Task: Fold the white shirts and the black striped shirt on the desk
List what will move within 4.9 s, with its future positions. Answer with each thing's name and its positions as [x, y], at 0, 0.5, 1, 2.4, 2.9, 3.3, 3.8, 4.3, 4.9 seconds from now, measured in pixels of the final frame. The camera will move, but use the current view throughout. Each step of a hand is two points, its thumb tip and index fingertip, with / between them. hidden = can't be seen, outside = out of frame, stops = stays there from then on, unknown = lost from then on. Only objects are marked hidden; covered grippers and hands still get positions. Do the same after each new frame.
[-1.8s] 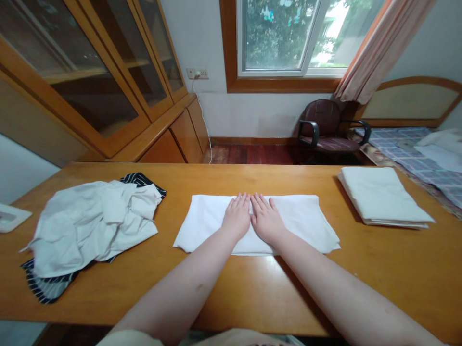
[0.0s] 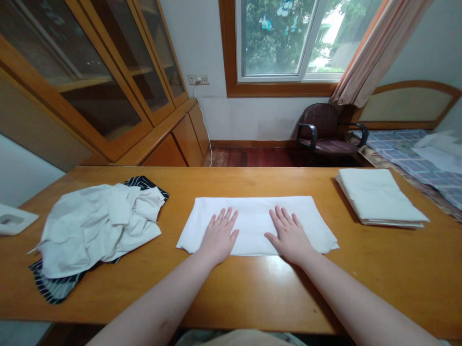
folded white shirt: [256, 225] [256, 225] [254, 221] [252, 229] [249, 235] [256, 235] [263, 237] [270, 211] [268, 209]
left hand: [236, 229]/[237, 212] [203, 228]/[201, 212] [234, 214]/[231, 196] [216, 247]/[231, 232] [201, 242]/[199, 229] [212, 242]/[224, 231] [242, 251]/[252, 250] [258, 209]/[256, 212] [245, 215]/[245, 215]
right hand: [267, 232]/[272, 211] [293, 230]/[302, 210] [261, 214]/[263, 194] [262, 209]/[264, 192] [244, 227]/[245, 203] [256, 222]/[246, 213] [269, 209]/[261, 212] [302, 198]/[279, 203] [284, 202]/[283, 203]

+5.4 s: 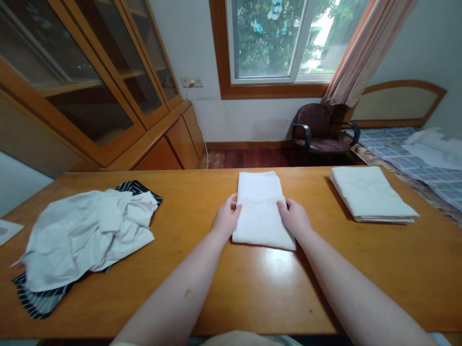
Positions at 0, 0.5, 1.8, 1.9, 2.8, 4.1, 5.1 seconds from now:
folded white shirt: [262, 210] [263, 209] [261, 210] [261, 210] [261, 210] [259, 208] [256, 197]
left hand: [240, 206]/[238, 196] [244, 209]/[250, 200] [250, 220]/[248, 202] [246, 216]/[243, 200] [248, 225]/[245, 206] [240, 214]/[243, 209] [236, 201]/[233, 204]

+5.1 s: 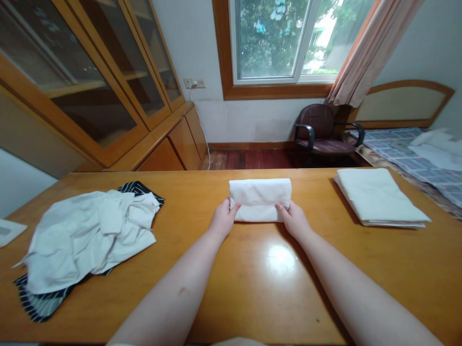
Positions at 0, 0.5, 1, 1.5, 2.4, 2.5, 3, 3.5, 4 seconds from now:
folded white shirt: [260, 200] [258, 207] [259, 208] stops
left hand: [238, 203]/[236, 206] [236, 204]/[234, 204] [247, 209]/[247, 196] [250, 211]/[240, 194] [245, 208]/[240, 195] [244, 208]/[238, 194] [258, 202]/[256, 191] [243, 200]/[235, 190] [241, 200]/[235, 189]
right hand: [278, 204]/[276, 204] [279, 203]/[281, 209] [280, 205]/[281, 202] [283, 205]/[284, 201] [264, 201]/[270, 190] stops

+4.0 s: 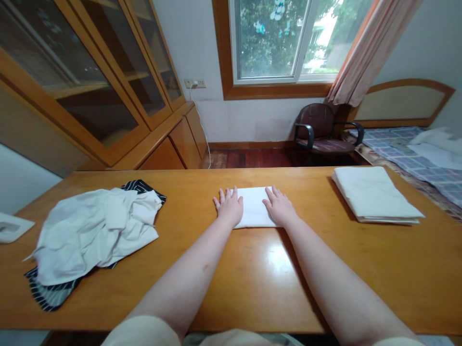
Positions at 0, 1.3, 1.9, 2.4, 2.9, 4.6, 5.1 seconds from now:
folded white shirt: [255, 207] [256, 207] [247, 218] [250, 232] [249, 237] hidden hidden
left hand: [241, 197]/[235, 187] [242, 212]/[230, 204] [234, 202]/[237, 205] [236, 214]/[244, 204] [239, 213]/[245, 208] [236, 203]/[241, 203] [235, 202]/[241, 203]
right hand: [264, 200]/[267, 189] [266, 195]/[269, 193] [261, 202]/[262, 200] [261, 214]/[255, 210] [256, 224]/[252, 222] unknown

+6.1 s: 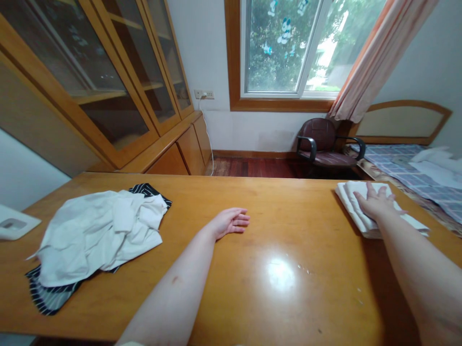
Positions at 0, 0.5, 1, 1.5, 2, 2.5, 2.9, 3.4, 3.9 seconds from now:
crumpled white shirt: [100, 233] [100, 233] [100, 233] [99, 233] [144, 231] [186, 229] [217, 227] [233, 226] [236, 227]
left hand: [242, 211]/[246, 212] [243, 212]/[246, 213] [208, 196]/[210, 192] [135, 209]/[119, 217] unknown
right hand: [355, 189]/[369, 184] [284, 206]/[286, 216] [274, 213]/[279, 222] [274, 213]/[279, 222] [274, 212]/[279, 221] [274, 212]/[278, 221] [275, 211]/[277, 220] [270, 218]/[270, 217] [268, 227]/[275, 196]

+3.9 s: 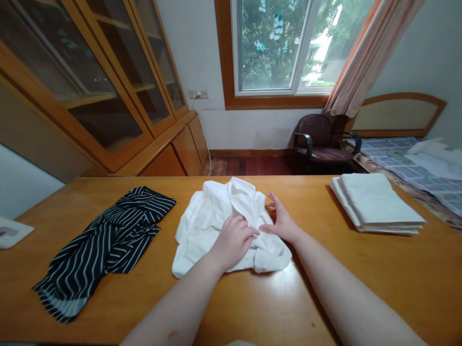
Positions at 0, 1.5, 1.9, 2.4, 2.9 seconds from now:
crumpled white shirt: [229, 226] [235, 220] [233, 228] [254, 256] [253, 256]
left hand: [252, 237]/[258, 235] [195, 202]/[196, 202] [191, 200]/[192, 198] [231, 218]/[235, 216] [222, 212]/[225, 210]

